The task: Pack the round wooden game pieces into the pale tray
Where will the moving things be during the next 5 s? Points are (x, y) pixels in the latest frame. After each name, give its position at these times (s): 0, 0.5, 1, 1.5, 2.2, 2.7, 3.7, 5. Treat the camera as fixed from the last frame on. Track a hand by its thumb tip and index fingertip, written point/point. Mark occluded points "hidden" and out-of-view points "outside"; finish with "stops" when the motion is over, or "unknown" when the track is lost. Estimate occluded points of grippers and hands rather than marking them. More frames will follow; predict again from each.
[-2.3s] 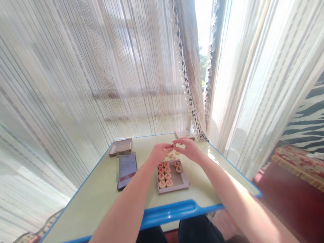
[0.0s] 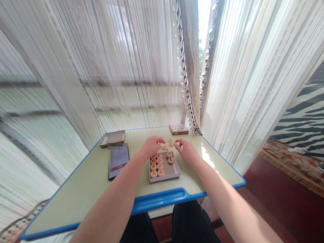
round wooden game piece: (176, 144) (172, 147) (172, 147) (174, 146) (171, 145) (172, 145) (172, 149) (172, 158)
left hand: (159, 145)/(164, 144) (152, 146)/(159, 142) (157, 145)/(162, 142) (158, 145)/(164, 143) (171, 148)/(171, 146) (171, 148)/(171, 145) (172, 154)/(170, 152) (171, 162)/(167, 162)
right hand: (176, 145)/(174, 142) (176, 147)/(172, 146) (172, 148)/(171, 148) (174, 148)/(173, 144) (171, 150)/(172, 146) (173, 147)/(172, 143) (173, 152)/(173, 150) (173, 162)/(172, 159)

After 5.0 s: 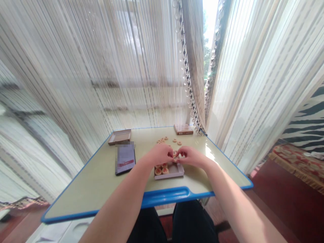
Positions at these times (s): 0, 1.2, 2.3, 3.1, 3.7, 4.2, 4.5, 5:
left hand: (175, 161)/(171, 160) (177, 160)/(171, 160) (171, 160)/(171, 161) (172, 160)/(170, 161) (162, 138)/(165, 139) (154, 142)/(159, 138) (152, 141)/(157, 138) (153, 145)/(157, 141)
right hand: (177, 161)/(176, 157) (178, 157)/(177, 154) (177, 159)/(176, 157) (178, 159)/(177, 158) (183, 144)/(178, 140) (181, 147)/(175, 145) (176, 141)/(170, 141) (173, 142)/(169, 143)

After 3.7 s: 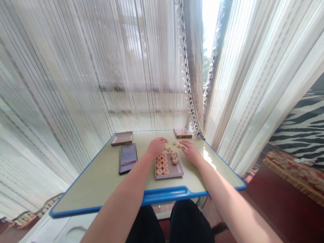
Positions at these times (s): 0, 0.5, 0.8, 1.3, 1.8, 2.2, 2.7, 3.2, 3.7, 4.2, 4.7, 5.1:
round wooden game piece: hidden hidden (171, 152) (171, 152) (170, 150) (172, 140) (177, 150) (175, 165) (175, 167) stops
left hand: (164, 141)/(167, 141) (156, 143)/(161, 140) (153, 143)/(158, 140) (154, 147)/(158, 144) (155, 152)/(157, 150) (165, 146)/(164, 142) (179, 153)/(178, 148) (163, 155)/(162, 157) (175, 173)/(174, 169) (175, 173)/(172, 167) (169, 172)/(170, 154) (169, 171)/(168, 151)
right hand: (183, 147)/(179, 143) (182, 149)/(175, 148) (177, 144)/(171, 143) (173, 145)/(170, 146) (172, 147)/(168, 148) (172, 142)/(170, 140) (179, 153)/(177, 147) (177, 168)/(176, 165) (176, 171)/(175, 167) stops

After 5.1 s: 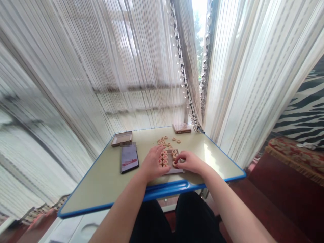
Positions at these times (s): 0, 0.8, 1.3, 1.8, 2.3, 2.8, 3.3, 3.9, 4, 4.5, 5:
left hand: (168, 167)/(166, 148) (169, 165)/(165, 147) (170, 165)/(166, 148) (161, 160)/(162, 146) (156, 133)/(158, 127) (156, 141)/(161, 138) (156, 144)/(162, 142) (159, 143)/(162, 143) (159, 142)/(161, 142) (157, 142)/(162, 142) (161, 139)/(165, 138)
right hand: (176, 165)/(175, 164) (177, 165)/(174, 163) (178, 165)/(175, 163) (177, 162)/(179, 162) (175, 135)/(173, 134) (172, 143)/(169, 144) (175, 143)/(170, 146) (172, 147)/(171, 146) (172, 147)/(171, 146) (173, 147)/(171, 145) (175, 148)/(173, 144)

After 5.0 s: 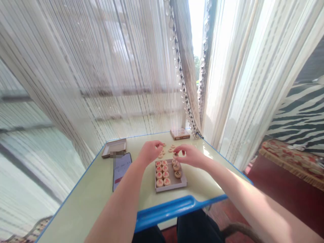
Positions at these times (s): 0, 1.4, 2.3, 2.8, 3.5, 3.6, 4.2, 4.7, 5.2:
round wooden game piece: (176, 155) (179, 172) stops
round wooden game piece: hidden (178, 148) (178, 148) (178, 148) (177, 147) (178, 147) (187, 162) (182, 171) (183, 172)
left hand: (160, 146)/(164, 146) (177, 176)/(181, 178) (175, 175)/(178, 177) (173, 173)/(176, 175) (165, 162)/(167, 156) (165, 162)/(167, 156) (169, 165)/(171, 161) (180, 174)/(181, 175) (182, 173)/(183, 171)
right hand: (176, 157)/(173, 152) (180, 176)/(179, 174) (183, 174)/(179, 172) (183, 172)/(179, 171) (183, 149)/(177, 144) (181, 151)/(176, 148) (187, 164)/(188, 156) (183, 174)/(183, 164) (184, 176)/(181, 170)

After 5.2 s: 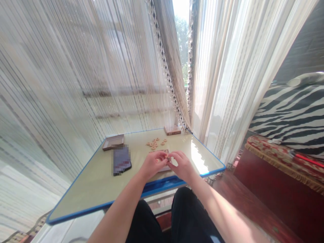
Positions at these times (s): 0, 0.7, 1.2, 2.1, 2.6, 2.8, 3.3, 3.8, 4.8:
round wooden game piece: (168, 158) (167, 158) (167, 160) (167, 165) stops
left hand: (168, 159)/(169, 158) (166, 156)/(168, 154) (163, 159)/(168, 156) (163, 167)/(169, 169) (163, 168)/(169, 169) (163, 167)/(168, 169) (162, 167)/(168, 169) (154, 151)/(158, 145) (146, 144)/(150, 143)
right hand: (169, 161)/(167, 157) (168, 164)/(169, 161) (169, 164)/(167, 159) (168, 165)/(169, 166) (172, 165)/(171, 167) (172, 166)/(171, 167) (172, 165)/(170, 167) (168, 154)/(165, 155) (165, 144)/(161, 142)

